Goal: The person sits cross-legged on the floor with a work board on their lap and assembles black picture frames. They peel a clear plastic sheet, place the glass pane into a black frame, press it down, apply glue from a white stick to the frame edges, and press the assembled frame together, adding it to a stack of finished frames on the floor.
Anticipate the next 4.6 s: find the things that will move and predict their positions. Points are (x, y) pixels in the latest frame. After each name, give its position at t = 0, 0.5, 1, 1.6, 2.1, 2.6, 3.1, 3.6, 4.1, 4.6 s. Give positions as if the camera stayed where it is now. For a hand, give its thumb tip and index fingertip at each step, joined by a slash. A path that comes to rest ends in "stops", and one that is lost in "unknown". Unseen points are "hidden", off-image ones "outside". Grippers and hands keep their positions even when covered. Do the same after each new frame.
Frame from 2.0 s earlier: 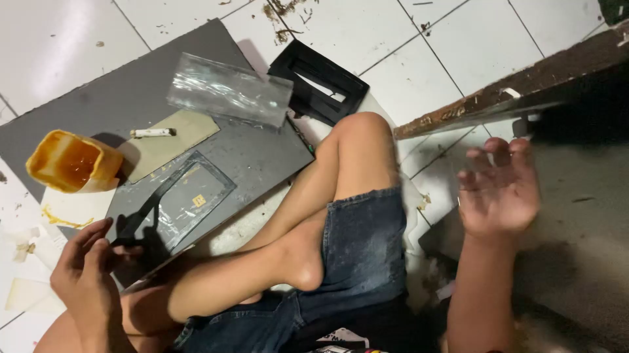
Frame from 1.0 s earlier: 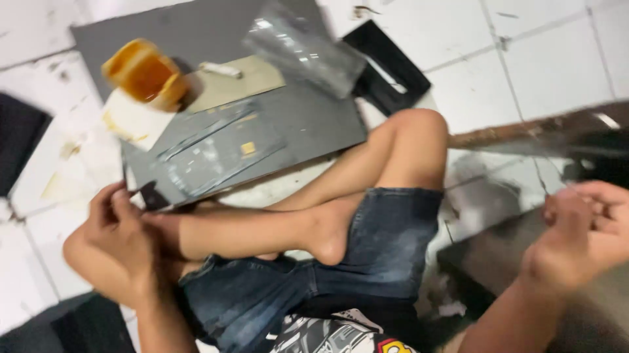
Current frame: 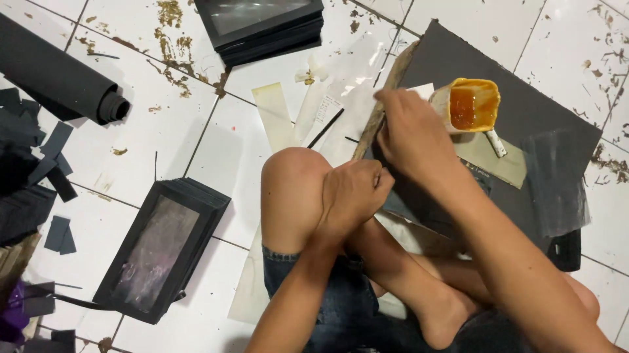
black rectangular frame: (462, 186) (462, 186) (436, 192) (437, 192) (468, 214) (484, 218) (488, 214) (511, 218) stops
thin transparent peel-off film: (359, 64) (326, 86) (326, 86) (326, 86) (326, 86) hidden hidden hidden hidden hidden
left hand: (385, 171)/(370, 188) (395, 180)/(397, 170) (385, 183)/(399, 164) (385, 179)/(398, 160) (421, 195)/(432, 177) (434, 189)/(446, 171) (435, 193)/(441, 189) (417, 168)/(413, 180) (510, 213)/(472, 222) (543, 241)/(583, 224)
right hand: (388, 124)/(380, 96) (502, 254)/(510, 241) (464, 237)/(476, 223) (455, 231)/(468, 217) (482, 249)/(498, 243) (497, 243)/(529, 224) (498, 236)/(532, 215) (536, 251)/(552, 239) (577, 238)/(587, 230) (565, 236)/(574, 224)

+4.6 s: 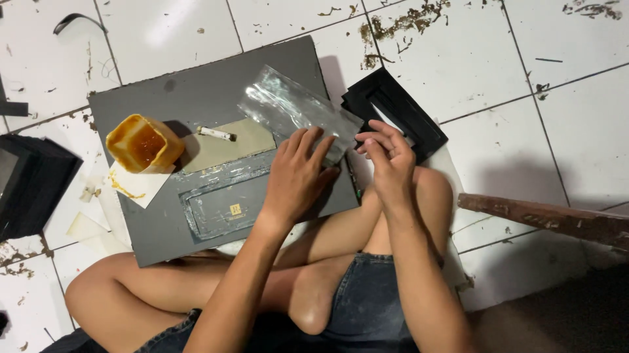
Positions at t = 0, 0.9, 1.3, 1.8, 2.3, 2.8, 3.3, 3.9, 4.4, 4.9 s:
clear plastic sheet: (300, 113) (299, 113) (297, 113) (297, 116) (246, 104) (285, 187) (336, 232) (357, 225) (352, 229) (338, 231)
left hand: (335, 172)/(333, 137) (331, 153)/(322, 152) (342, 156)/(322, 137) (356, 153)/(329, 117) (239, 127)/(243, 122) (197, 198)/(219, 187) (277, 219)/(249, 204) (371, 218)/(365, 215) (367, 221)/(359, 218) (342, 236)/(326, 220)
right hand: (369, 142)/(371, 123) (348, 140)/(354, 119) (357, 137)/(354, 123) (363, 138)/(355, 125) (345, 141)/(347, 117) (393, 175)/(361, 141) (390, 246)/(399, 225) (384, 237)/(376, 231) (377, 230)/(370, 238) (360, 229)/(357, 247)

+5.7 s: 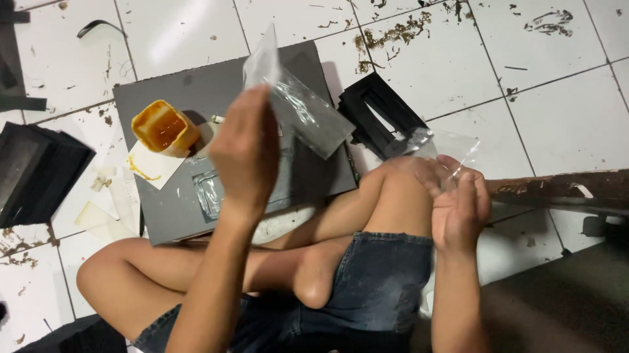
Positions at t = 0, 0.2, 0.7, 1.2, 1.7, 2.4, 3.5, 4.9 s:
clear plastic sheet: (437, 159) (423, 160) (347, 185) (301, 225) (139, 281) (201, 260) (244, 204) (257, 188)
clear plastic sheet: (261, 74) (294, 97) (298, 100) stops
thin transparent peel-off film: hidden hidden hidden (303, 226) (357, 129) hidden hidden hidden
left hand: (265, 102)/(267, 84) (338, 151)/(327, 139) (345, 199)/(348, 206) (289, 230)/(299, 237) (66, 294)/(89, 304) (155, 282)/(172, 288) (200, 208)/(209, 191) (215, 188)/(222, 174)
right hand: (470, 171)/(457, 173) (454, 174)/(442, 176) (356, 215)/(352, 221) (320, 231)/(312, 224) (417, 132)/(406, 130) (337, 193)/(344, 170) (332, 176)/(298, 166) (305, 174)/(301, 164)

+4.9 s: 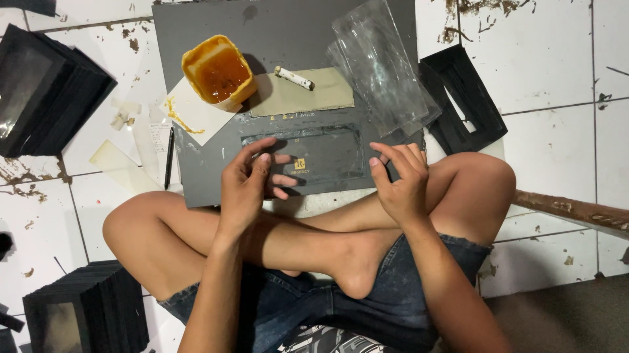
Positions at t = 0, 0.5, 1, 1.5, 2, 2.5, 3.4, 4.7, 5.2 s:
left hand: (263, 156)/(271, 139) (264, 156)/(271, 141) (266, 159)/(269, 141) (238, 169)/(236, 148) (223, 165)/(225, 150) (241, 145)/(235, 143) (239, 142)/(234, 140) (265, 175)/(253, 137) (255, 149)/(247, 130)
right hand: (371, 158)/(370, 146) (364, 160)/(362, 149) (365, 158)/(360, 151) (363, 159)/(358, 151) (363, 160)/(363, 156) (264, 182)/(244, 164) (267, 181)/(269, 140) (330, 160)/(345, 119) (360, 167)/(371, 136)

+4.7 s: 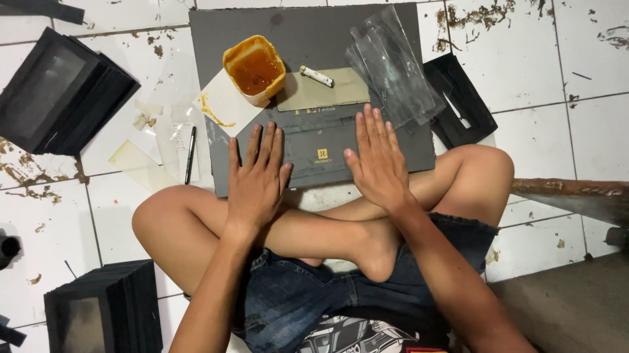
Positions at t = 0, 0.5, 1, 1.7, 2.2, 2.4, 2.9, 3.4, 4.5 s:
black rectangular frame: (324, 149) (325, 145) (326, 134) (323, 146) stops
clear plastic sheet: (324, 149) (324, 145) (326, 134) (323, 146) stops
left hand: (291, 165)/(279, 130) (278, 143)/(270, 125) (285, 137)/(283, 130) (272, 190)/(272, 159) (281, 172)/(263, 138) (281, 172)/(262, 136) (280, 175)/(273, 139) (278, 178)/(269, 142) (265, 200)/(256, 174)
right hand: (347, 151)/(359, 114) (374, 157)/(384, 128) (379, 139)/(385, 116) (382, 170)/(378, 144) (284, 174)/(281, 140) (325, 151)/(331, 121) (286, 201)/(283, 169) (352, 190)/(353, 159) (372, 177)/(370, 151)

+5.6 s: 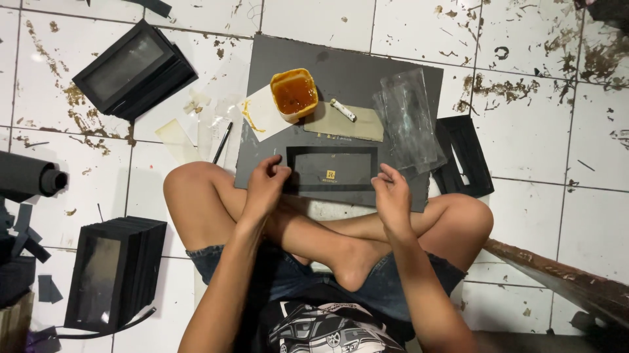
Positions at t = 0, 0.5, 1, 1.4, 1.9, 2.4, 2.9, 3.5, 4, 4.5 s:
left hand: (290, 171)/(281, 160) (284, 162)/(294, 155) (280, 164)/(286, 152) (269, 165)/(273, 144) (307, 168)/(310, 150) (304, 164)/(308, 148) (291, 183)/(297, 158) (282, 168)/(291, 152) (296, 177)/(297, 149) (295, 175)/(296, 147)
right hand: (375, 182)/(382, 167) (391, 170)/(373, 161) (392, 179)/(380, 161) (395, 180)/(402, 159) (317, 174)/(320, 154) (380, 173)/(388, 158) (323, 212)/(325, 189) (383, 203)/(387, 186) (352, 188)/(390, 161) (372, 186)/(382, 163)

